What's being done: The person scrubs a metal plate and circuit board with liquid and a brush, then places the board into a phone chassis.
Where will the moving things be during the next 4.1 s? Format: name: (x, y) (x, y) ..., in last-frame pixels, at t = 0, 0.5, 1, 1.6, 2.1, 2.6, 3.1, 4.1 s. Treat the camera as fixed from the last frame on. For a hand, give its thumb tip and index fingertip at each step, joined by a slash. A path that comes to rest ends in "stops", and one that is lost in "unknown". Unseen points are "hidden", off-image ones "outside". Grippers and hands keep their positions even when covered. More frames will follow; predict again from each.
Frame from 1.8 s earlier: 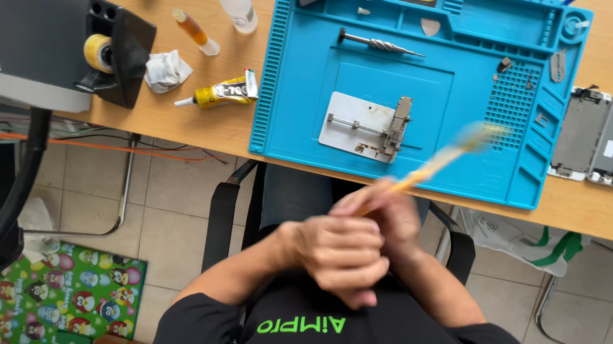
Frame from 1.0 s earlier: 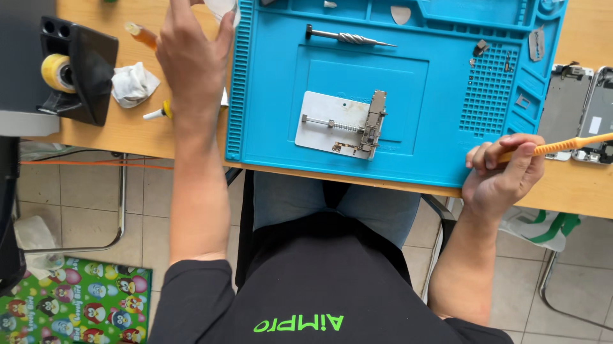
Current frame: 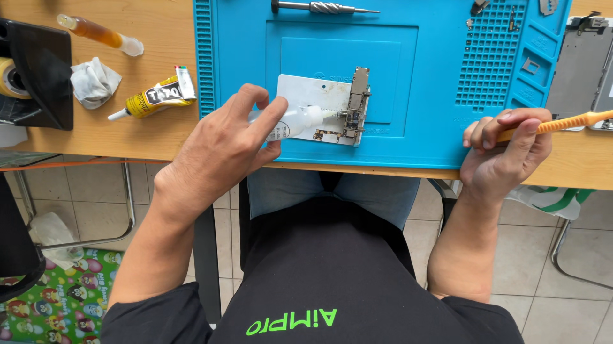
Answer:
yellow toothbrush: (571, 122) (566, 124) (564, 124) (563, 126) (560, 104) (472, 98) (455, 80) (452, 60)
clear squeeze bottle with needle tip: (287, 123) (282, 135) (279, 136) (45, 111) (41, 102) (41, 102) (82, 69) (90, 60)
metal plate board holder: (318, 101) (318, 101) (318, 101) (318, 101) (318, 101) (329, 110) stops
phone circuit board: (355, 105) (355, 105) (355, 105) (355, 105) (355, 105) (365, 111) stops
yellow T-7000 glue tube: (159, 96) (159, 96) (159, 96) (159, 96) (159, 96) (159, 96) (148, 106) (161, 106)
left hand: (264, 135)/(278, 111) (262, 146)/(279, 119) (260, 146)/(275, 122) (89, 110)/(61, 110) (313, 159)/(292, 105) (299, 141)/(334, 89) (127, 73)/(121, 51) (298, 105)/(307, 104)
right hand: (536, 127)/(509, 129) (536, 128)/(508, 129) (536, 127)/(507, 130) (536, 134)/(513, 126) (523, 125)/(519, 116) (471, 104)/(489, 101) (449, 89)/(478, 74) (449, 72)/(476, 48)

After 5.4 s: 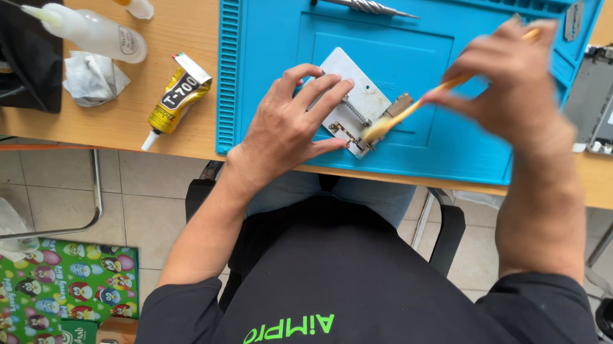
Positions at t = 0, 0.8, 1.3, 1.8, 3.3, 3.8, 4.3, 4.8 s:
yellow toothbrush: (439, 92) (438, 88) (448, 81) (456, 73) (434, 90) (447, 84) (440, 90) (429, 99)
left hand: (348, 149)/(349, 89) (351, 143)/(356, 88) (353, 140)/(359, 93) (353, 142)/(344, 94) (357, 136)/(360, 88) (357, 139)/(359, 90) (358, 140)/(345, 109) (355, 137)/(341, 120)
right hand: (423, 109)/(451, 87) (426, 104)/(450, 84) (442, 97)/(464, 77) (450, 87)/(473, 72) (416, 109)/(444, 88) (429, 107)/(453, 88) (430, 111)/(452, 90) (415, 122)/(443, 98)

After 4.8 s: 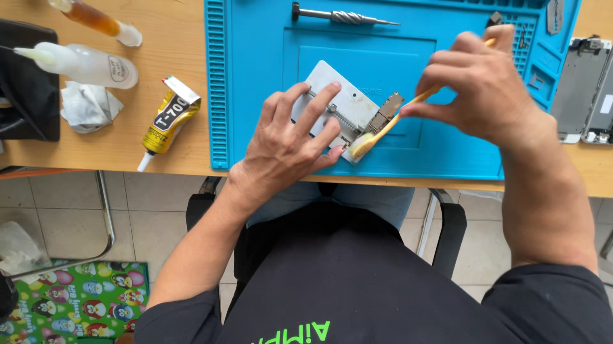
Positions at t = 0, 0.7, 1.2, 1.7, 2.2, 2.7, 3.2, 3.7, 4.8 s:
yellow toothbrush: (416, 101) (426, 91) (419, 96) (417, 105) (416, 102) (417, 99) (422, 93) (433, 86) (418, 102)
right hand: (403, 125)/(429, 100) (414, 106)/(439, 86) (407, 111)/(433, 92) (403, 129)/(430, 103) (403, 128)/(425, 102) (403, 122)/(424, 97) (413, 114)/(434, 92) (428, 100)/(450, 81) (406, 126)/(428, 100)

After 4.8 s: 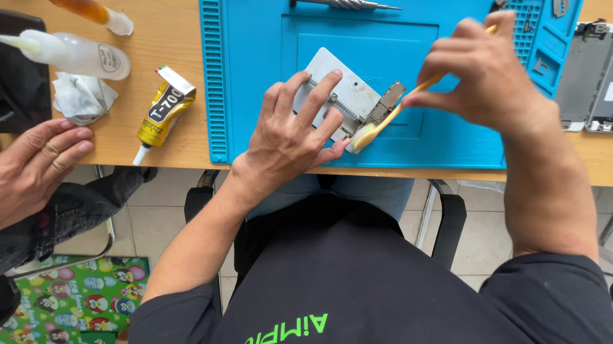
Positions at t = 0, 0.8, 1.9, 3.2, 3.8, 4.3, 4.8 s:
yellow toothbrush: (420, 91) (434, 69) (505, 33) (482, 138) (484, 139) (493, 143) (346, 143)
phone circuit board: (380, 109) (381, 109) (376, 113) (374, 111) (374, 111) (369, 112) (241, 77)
left hand: (351, 138)/(329, 121) (352, 138)/(331, 119) (353, 140)/(329, 124) (322, 110)/(331, 93) (324, 102)/(308, 106) (344, 143)/(351, 123) (260, 123)/(249, 114)
right hand: (407, 115)/(431, 88) (423, 86)/(444, 67) (509, 29)/(528, 25) (463, 118)/(463, 127) (467, 115)/(465, 127) (474, 115)/(468, 129) (335, 130)/(363, 117)

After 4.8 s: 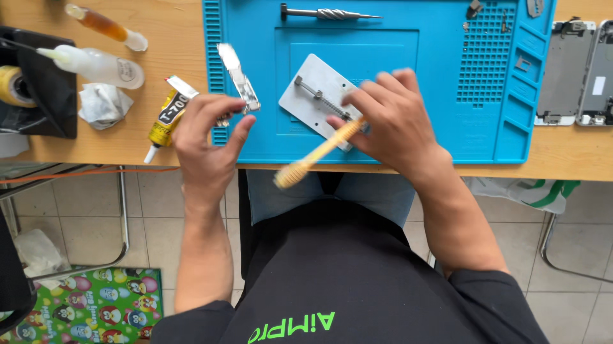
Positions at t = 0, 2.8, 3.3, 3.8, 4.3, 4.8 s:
yellow toothbrush: (337, 139) (526, 188) (540, 181) (579, 199) (556, 164) (533, 160)
clear squeeze bottle with needle tip: (102, 67) (102, 67) (102, 67) (102, 67) (98, 56) (252, 81)
metal plate board holder: (321, 98) outside hidden hidden hidden hidden
phone circuit board: (239, 79) (294, 109) (305, 109) (322, 110) stops
left hand: (254, 117)/(244, 109) outside (290, 137)/(287, 141) (145, 137)/(113, 127) (126, 70)/(77, 48) (233, 77)/(251, 63)
right hand: (327, 127)/(352, 114) (538, 166)/(530, 156) (542, 166)/(534, 153) (588, 183)/(580, 164) (545, 144)/(533, 132) (527, 140)/(516, 129)

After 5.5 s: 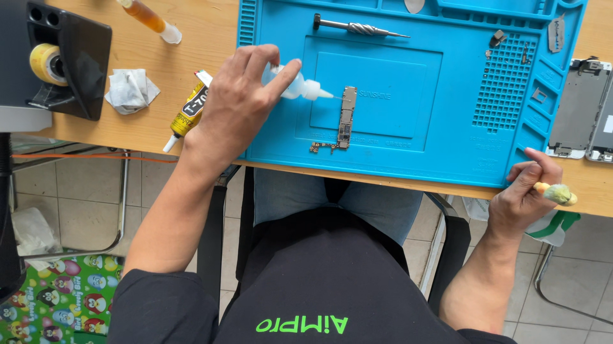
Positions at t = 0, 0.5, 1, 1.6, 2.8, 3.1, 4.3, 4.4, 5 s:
yellow toothbrush: (546, 189) (544, 187) (536, 162) (454, 106) (419, 95) (431, 78) (416, 102) (429, 75) (411, 93)
clear squeeze bottle with needle tip: (287, 83) (245, 83) (129, 79) stops
phone circuit board: (346, 118) (346, 118) (346, 118) (358, 128) (354, 124) stops
left hand: (273, 77)/(293, 65) (254, 90)/(243, 59) (146, 103)/(83, 88) (346, 153)/(349, 133) (337, 142)/(335, 122) (334, 140)/(335, 121) (343, 160)/(336, 139) (338, 156)/(334, 139) (324, 146)/(323, 143)
right hand: (539, 169)/(530, 157) (539, 168)/(530, 157) (525, 184)/(530, 162) (431, 123)/(459, 113) (408, 112)/(434, 96) (423, 95)/(444, 81) (409, 113)/(435, 92) (407, 99)/(431, 84) (406, 100)/(428, 85)

